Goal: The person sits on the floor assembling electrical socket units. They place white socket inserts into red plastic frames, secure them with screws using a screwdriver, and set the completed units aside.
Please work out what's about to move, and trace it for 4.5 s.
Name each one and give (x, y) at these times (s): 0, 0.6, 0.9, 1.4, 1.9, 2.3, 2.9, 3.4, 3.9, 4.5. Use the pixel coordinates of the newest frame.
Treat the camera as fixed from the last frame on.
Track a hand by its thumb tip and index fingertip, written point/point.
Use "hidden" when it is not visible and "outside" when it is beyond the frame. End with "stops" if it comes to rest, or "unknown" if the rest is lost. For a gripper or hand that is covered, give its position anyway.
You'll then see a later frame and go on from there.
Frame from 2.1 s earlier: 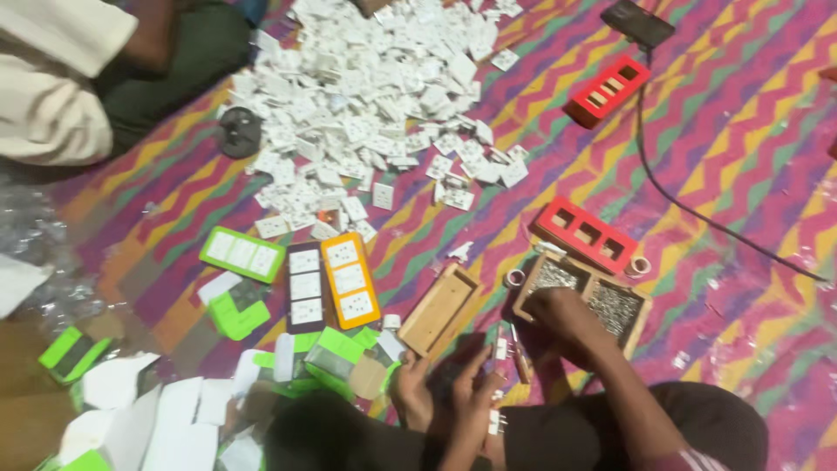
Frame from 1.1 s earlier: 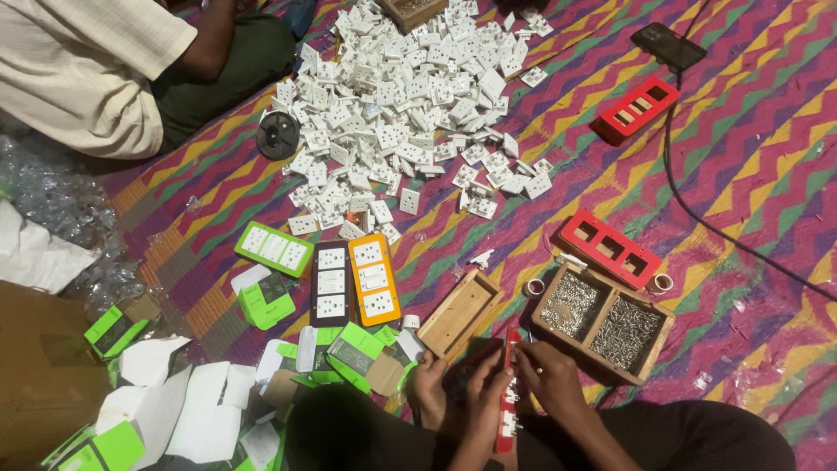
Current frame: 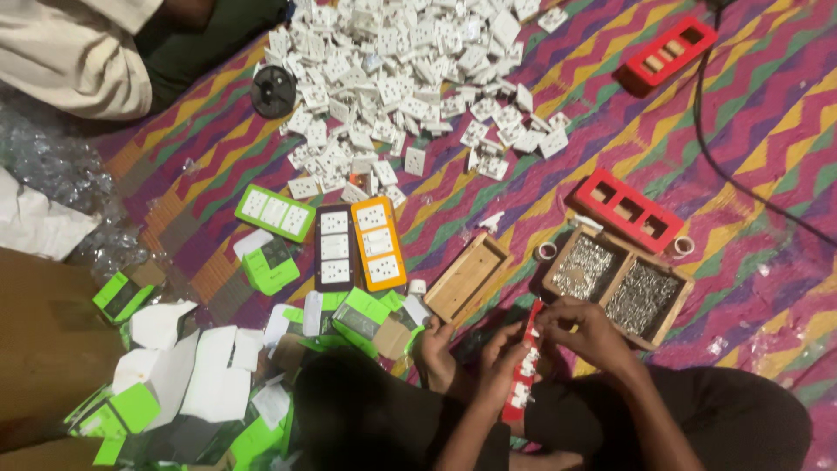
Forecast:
red faceplate fitted with three white modules: (526, 364) (527, 367) (529, 367) (530, 367) (532, 370) (535, 373) (527, 365) (469, 272) (480, 269) (475, 276)
left hand: (526, 345)/(527, 326) (528, 350)/(527, 330) (530, 351)/(528, 329) (533, 353)/(530, 329) (534, 359)/(533, 336) (536, 360)/(534, 336) (529, 345)/(525, 324) (487, 296)/(466, 238) (494, 303)/(469, 249) (468, 327)/(438, 279)
right hand: (545, 331)/(539, 323) (546, 337)/(541, 324) (548, 335)/(543, 322) (546, 332)/(546, 323) (558, 321)/(554, 307) (558, 322)/(554, 306) (533, 315)/(533, 299) (573, 290)/(566, 280) (543, 307)/(542, 302) (507, 281)/(516, 251)

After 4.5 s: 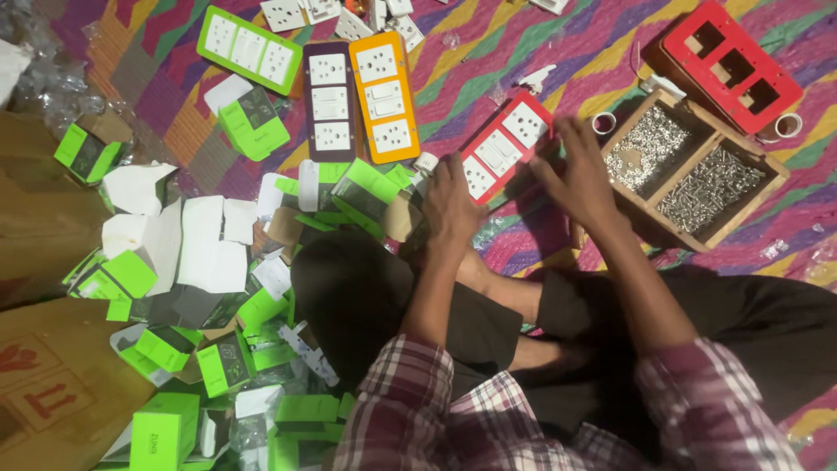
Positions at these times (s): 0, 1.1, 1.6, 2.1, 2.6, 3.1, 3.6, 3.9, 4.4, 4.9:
red faceplate fitted with three white modules: (498, 152) (369, 57) (333, 82) (342, 77) (337, 83) stops
shallow wooden back box: (504, 162) (382, 64) (353, 83) (360, 75) (358, 86) stops
red faceplate with three cutouts: (731, 67) (731, 67) (726, 64) (788, 21) (520, 208) (522, 212) (523, 213) (524, 213) (535, 197) (552, 193)
shallow wooden back box: (719, 77) (719, 77) (715, 73) (771, 30) (516, 213) (519, 216) (520, 217) (521, 215) (534, 196) (551, 193)
left hand: (484, 210)/(455, 153) (386, 115)/(339, 78) (373, 139)/(307, 116) (400, 123)/(351, 78) (473, 224)/(487, 150) (468, 221)/(482, 159) (470, 225)/(485, 160) (470, 225)/(481, 163) (481, 217)/(487, 152) (491, 223)/(496, 149)
right hand: (539, 161)/(558, 124) (716, 168)/(713, 150) (727, 114)/(788, 65) (734, 95)/(813, 24) (534, 249)/(547, 185) (537, 256)/(560, 186) (540, 257)/(558, 200) (549, 267)/(574, 190) (567, 243)/(593, 178) (592, 238)/(618, 167)

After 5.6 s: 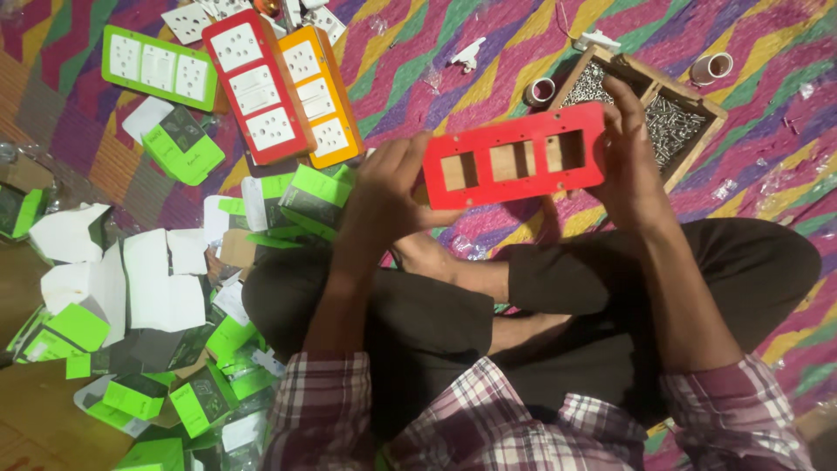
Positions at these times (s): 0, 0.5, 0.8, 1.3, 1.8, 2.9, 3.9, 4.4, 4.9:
red faceplate with three cutouts: (513, 158) (527, 174) (535, 173) (541, 178) (528, 184) (521, 192) (525, 190) (533, 188) (536, 186)
shallow wooden back box: (510, 161) (524, 175) (531, 174) (536, 177) (526, 184) (519, 192) (523, 190) (531, 187) (533, 185)
left hand: (459, 212)/(429, 132) (470, 223)/(442, 142) (483, 229)/(458, 152) (505, 246)/(448, 145) (497, 237)/(438, 152) (487, 248)/(436, 161) (490, 237)/(439, 157) (497, 239)/(453, 159) (502, 240)/(456, 157)
right hand: (637, 132)/(609, 88) (645, 146)/(605, 115) (642, 145)/(618, 121) (648, 144)/(621, 125) (651, 165)/(615, 120) (670, 210)/(620, 143) (585, 207)/(620, 129) (615, 193)/(621, 118) (611, 166)/(612, 123)

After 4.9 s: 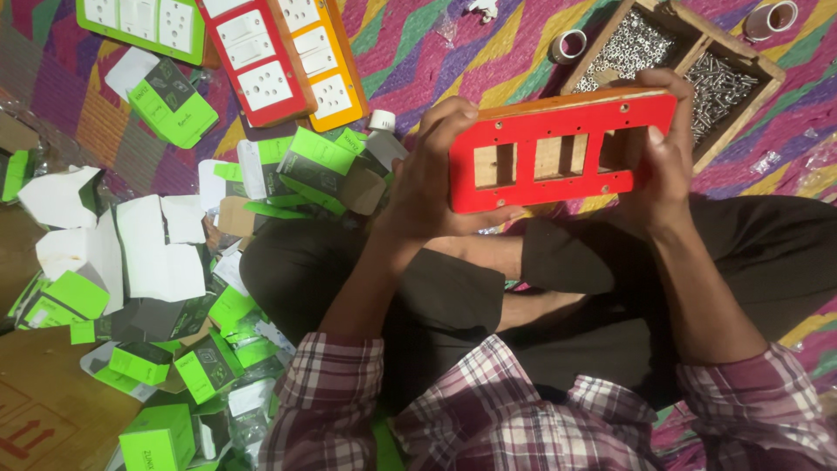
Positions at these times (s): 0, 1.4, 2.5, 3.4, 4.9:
red faceplate with three cutouts: (560, 154) (541, 124) (575, 136) (690, 233) (484, 104)
shallow wooden back box: (557, 153) (538, 127) (567, 135) (496, 169) (478, 112)
left hand: (519, 214)/(473, 120) (496, 173)/(444, 81) (532, 186)/(473, 80) (469, 125)/(470, 91) (414, 127)/(392, 94)
right hand: (648, 133)/(650, 83) (641, 142)/(628, 61) (661, 88)/(627, 85) (704, 125)/(694, 109) (558, 141)/(573, 91)

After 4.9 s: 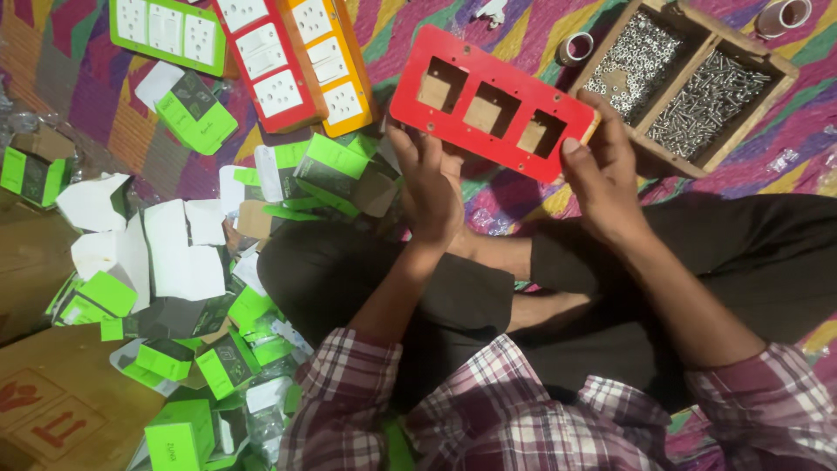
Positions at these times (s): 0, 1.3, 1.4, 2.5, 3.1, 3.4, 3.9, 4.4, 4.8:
red faceplate with three cutouts: (492, 107) (522, 142) (524, 142) (527, 143) (498, 148) (489, 178) (516, 170) (523, 179) (526, 176)
shallow wooden back box: (487, 115) (538, 139) (541, 139) (533, 145) (503, 155) (493, 185) (507, 164) (510, 142) (516, 162)
white square socket insert: hidden hidden hidden hidden hidden hidden hidden outside (541, 190)
left hand: (423, 131)/(402, 100) (450, 155)/(434, 81) (452, 157)/(438, 80) (449, 157)/(444, 91) (441, 151)/(433, 86) (441, 176)/(453, 119) (467, 172)/(469, 120) (472, 177)/(475, 132) (478, 180)/(486, 130)
right hand: (566, 142)/(580, 93) (558, 199)/(617, 88) (560, 197)/(626, 76) (561, 194)/(619, 99) (534, 208)/(554, 126) (569, 146)/(586, 107) outside outside (549, 201)/(554, 202)

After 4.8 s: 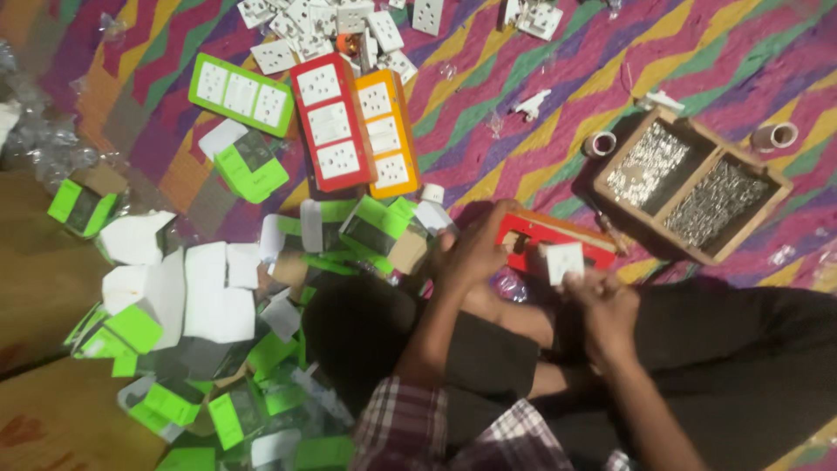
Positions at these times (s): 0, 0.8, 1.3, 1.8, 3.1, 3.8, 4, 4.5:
red faceplate with three cutouts: (549, 249) (549, 266) (547, 264) (595, 241) (600, 279) (606, 288) (589, 281) (608, 304)
white square socket insert: (564, 263) (514, 260) (512, 253) (539, 262) (563, 274) (573, 283) (554, 269) (558, 278)
left hand: (503, 248)/(514, 205) (499, 245)/(509, 226) (518, 255)/(504, 213) (536, 263)/(525, 230) (566, 275)/(567, 250) (574, 280)/(575, 257) (560, 262)/(549, 237) (561, 270)/(559, 255)
right hand: (571, 274)/(576, 275) (515, 273)/(511, 276) (515, 271)/(515, 260) (570, 290)/(569, 258) (595, 271)/(597, 260) (581, 268)/(589, 249) (595, 278)/(584, 254) (644, 267)/(612, 254)

